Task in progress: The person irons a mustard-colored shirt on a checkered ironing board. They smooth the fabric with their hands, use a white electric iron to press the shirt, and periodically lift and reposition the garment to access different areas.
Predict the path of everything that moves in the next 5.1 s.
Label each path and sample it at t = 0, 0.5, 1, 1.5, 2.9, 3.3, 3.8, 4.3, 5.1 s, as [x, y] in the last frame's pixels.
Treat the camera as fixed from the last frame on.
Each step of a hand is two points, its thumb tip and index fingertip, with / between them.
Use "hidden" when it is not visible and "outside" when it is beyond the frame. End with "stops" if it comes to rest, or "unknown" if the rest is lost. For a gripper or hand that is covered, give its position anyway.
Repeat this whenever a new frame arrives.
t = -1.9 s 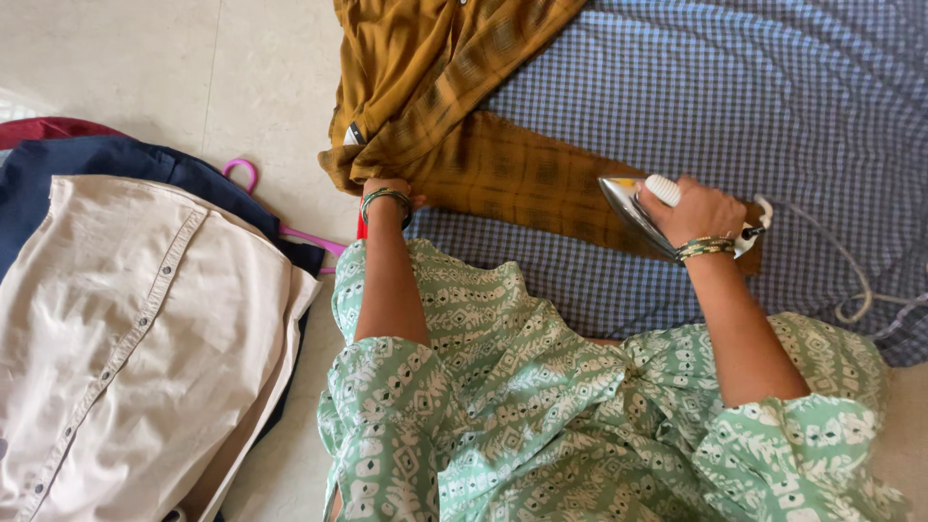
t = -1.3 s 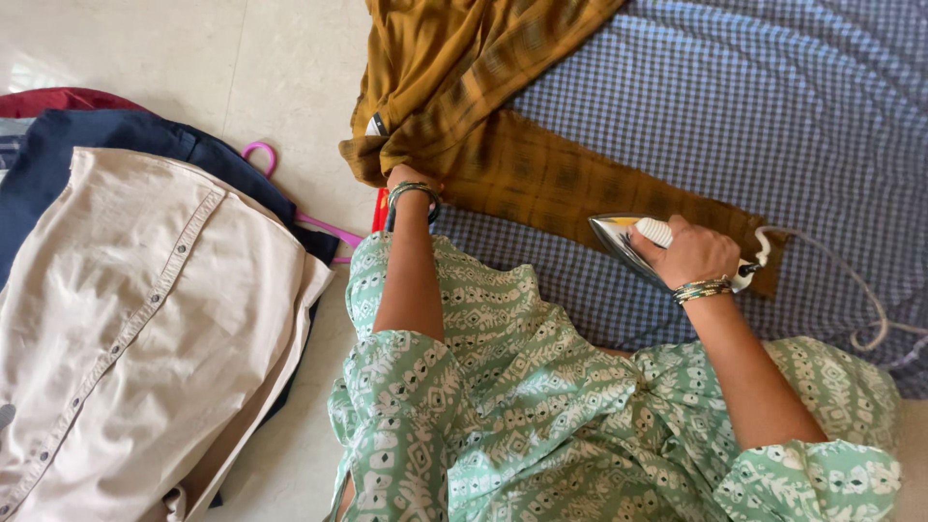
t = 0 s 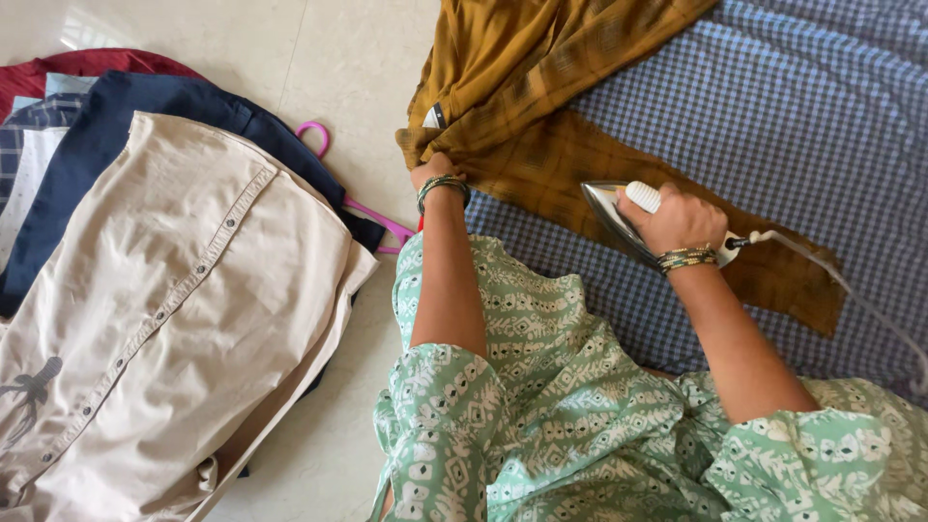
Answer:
white electric iron: [655, 222] [651, 184] [588, 227] [617, 170] [513, 200] [517, 203] [503, 210] [507, 210] [543, 221]
mustard plaid shirt: [548, 110] [557, 104] [553, 109] [570, 111] [553, 111] [564, 116] [539, 112] [543, 117] [546, 122]
left hand: [439, 157]/[442, 152] [458, 159]/[450, 158] [437, 145]/[432, 139] [442, 159]/[448, 158] [433, 169]/[422, 167] [433, 169]/[425, 165] [415, 171]/[413, 158] [432, 172]/[417, 161] [434, 174]/[417, 164]
right hand: [618, 195]/[664, 209] [620, 148]/[660, 172] [543, 210]/[590, 216] [582, 135]/[623, 160] [460, 183]/[505, 187] [466, 183]/[514, 188] [450, 190]/[498, 184] [462, 188]/[496, 182] [505, 201]/[540, 205]

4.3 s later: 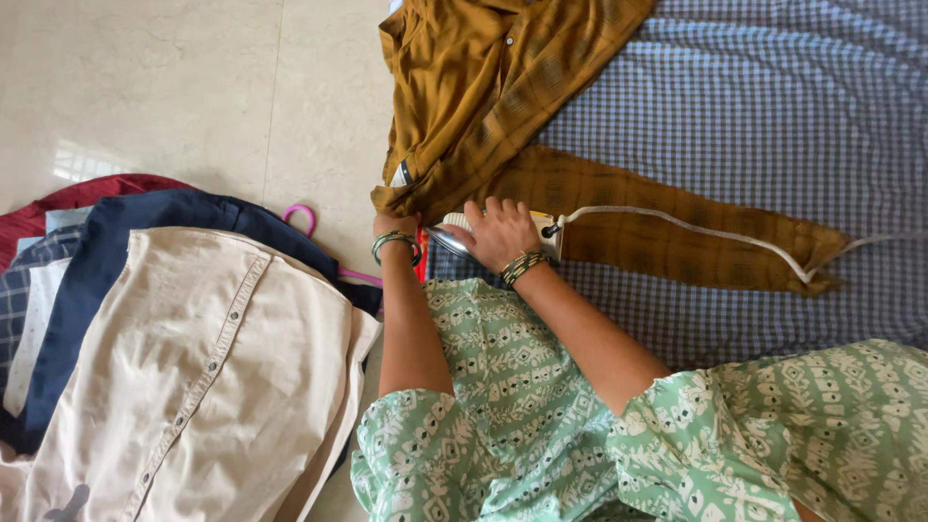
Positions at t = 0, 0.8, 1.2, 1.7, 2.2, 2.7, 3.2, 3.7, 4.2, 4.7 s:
white electric iron: [494, 238] [531, 240] [567, 245] [598, 247] [641, 252] [701, 260] [696, 254] [563, 225] [559, 186] [581, 194]
mustard plaid shirt: [510, 139] [516, 141] [515, 140] [495, 141] [492, 141] [493, 142] [495, 142] [506, 143] [493, 139] [493, 139]
left hand: [418, 214]/[403, 206] [421, 216]/[403, 209] [412, 215]/[404, 209] [400, 216]/[393, 204] [398, 213]/[392, 204] [399, 211]/[395, 209] [400, 213]/[394, 200] [465, 198]/[461, 196] [492, 229]/[479, 188] [488, 209]/[476, 184]
right hand: [446, 228]/[478, 214] [489, 231]/[524, 225] [526, 231]/[563, 228] [557, 235]/[592, 234] [602, 237]/[638, 238] [665, 240]/[703, 249] [659, 235]/[696, 241] [523, 212]/[556, 204] [525, 167]/[560, 162] [560, 166]/[590, 168]

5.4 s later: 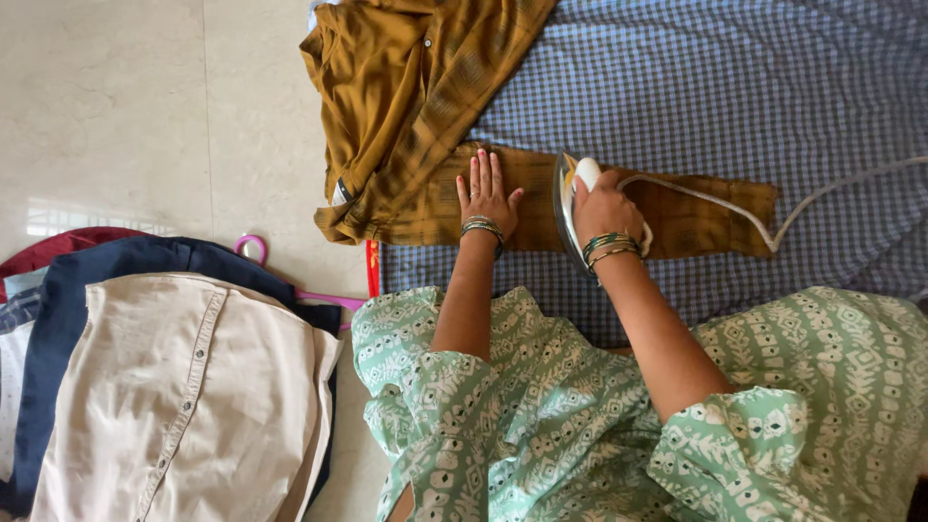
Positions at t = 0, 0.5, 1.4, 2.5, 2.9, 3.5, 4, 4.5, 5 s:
white electric iron: [592, 207] [695, 225] [702, 214] [830, 199] [892, 169] outside [919, 128] stops
mustard plaid shirt: [442, 145] [442, 145] [442, 145] [442, 145] [442, 145] [442, 145] [442, 145] [451, 155] [356, 148]
left hand: [519, 190]/[490, 154] [523, 192]/[491, 156] [563, 203]/[547, 163] [563, 201]/[550, 161] [563, 204]/[551, 165] [564, 204]/[552, 164] [467, 252]/[471, 190] [386, 224]/[394, 203] [133, 226]/[140, 218]
right hand: [577, 178]/[605, 189] [693, 184]/[723, 202] [684, 177]/[715, 191] [822, 156]/[856, 176] [903, 124]/outside outside [750, 256]/[756, 201] [749, 238]/[739, 206] [625, 313]/[605, 307]

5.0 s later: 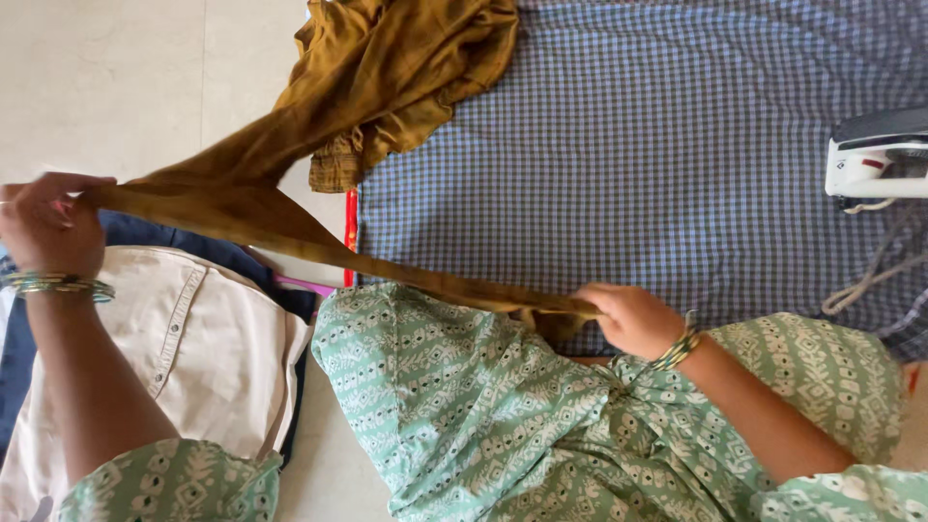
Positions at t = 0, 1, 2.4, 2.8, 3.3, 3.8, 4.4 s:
mustard plaid shirt: [334, 130] [441, 70] [458, 87] [459, 86] [461, 80] [480, 83] [474, 87]
left hand: [94, 199]/[100, 192] [437, 124]/[431, 85] [433, 175]/[461, 157] [613, 170]/[620, 159] [715, 203]/[725, 184] [720, 188]/[727, 174] [707, 164]/[715, 142]
right hand: [597, 311]/[577, 304] [791, 206]/[813, 202] [786, 229]/[799, 224] [788, 217]/[808, 211] [786, 200]/[813, 195] [797, 194]/[808, 198] [858, 163]/[918, 152]

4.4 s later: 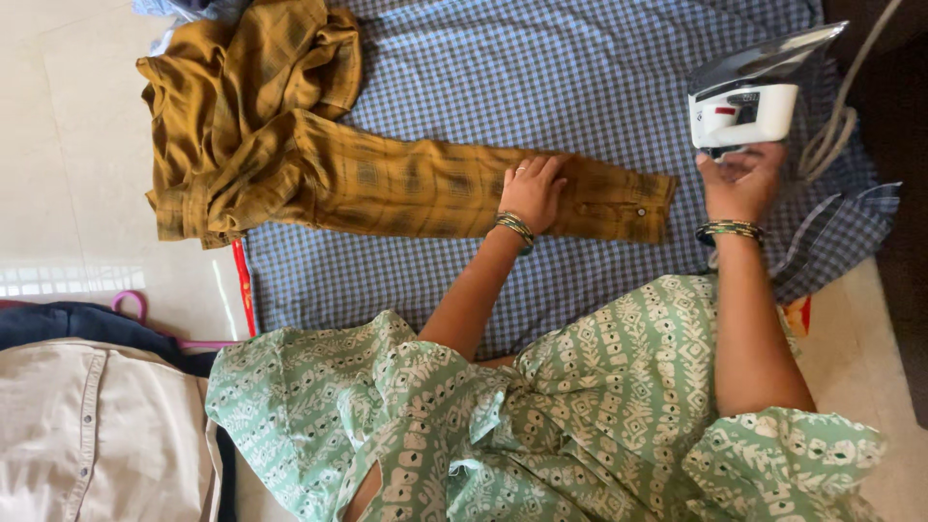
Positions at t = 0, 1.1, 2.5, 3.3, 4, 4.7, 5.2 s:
white electric iron: [748, 101] [674, 218] [682, 241] [684, 207] [615, 233] [594, 247] [580, 248]
left hand: [561, 181]/[563, 160] [501, 157]/[504, 141] [558, 225]/[579, 207] [507, 232]/[510, 215] [353, 201]/[331, 169] [301, 218]/[303, 225] [291, 210]/[293, 219]
right hand: [697, 160]/[743, 143] [639, 201]/[681, 203] [639, 244]/[673, 226] [654, 194]/[696, 202] [575, 234]/[612, 216] [562, 250]/[601, 235] [549, 248]/[589, 236]

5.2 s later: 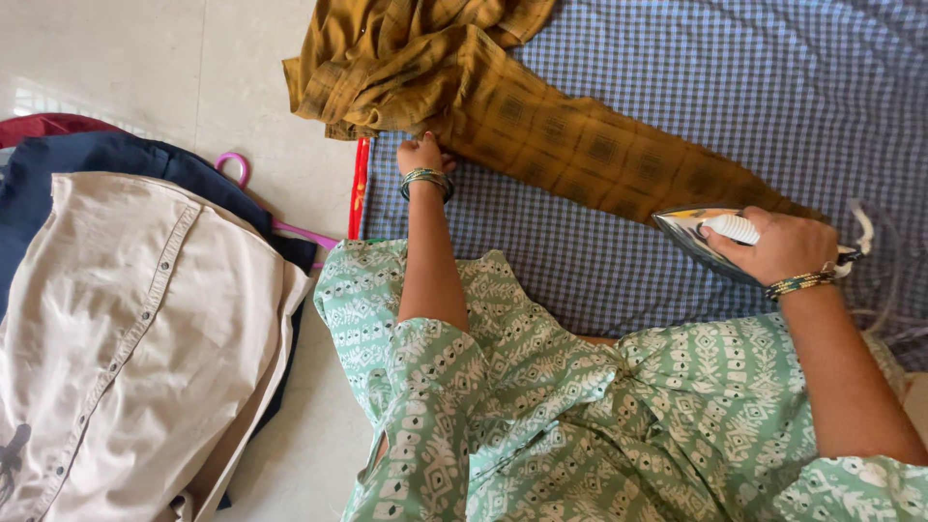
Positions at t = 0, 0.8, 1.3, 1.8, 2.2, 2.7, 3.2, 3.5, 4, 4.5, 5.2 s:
white electric iron: [745, 242] [678, 221] [635, 209] [598, 196] [575, 188] [587, 203] [575, 188] [541, 181] [511, 173] [514, 146] [510, 161]
left hand: [432, 131]/[429, 140] [449, 142]/[428, 146] [449, 147]/[433, 157] [446, 147]/[434, 142] [448, 142]/[426, 143] [442, 142]/[425, 150] [439, 142]/[423, 148] [438, 143]/[423, 150] [439, 146]/[426, 155] [436, 145]/[428, 152] [445, 154]/[427, 154]
right hand: [707, 235]/[750, 234] [638, 216]/[677, 205] [596, 204]/[637, 196] [559, 193]/[598, 181] [534, 186]/[573, 174] [549, 204]/[589, 190] [537, 186]/[576, 173] [499, 177]/[541, 167] [469, 169]/[510, 159] [472, 124]/[515, 128] [469, 150]/[511, 145]

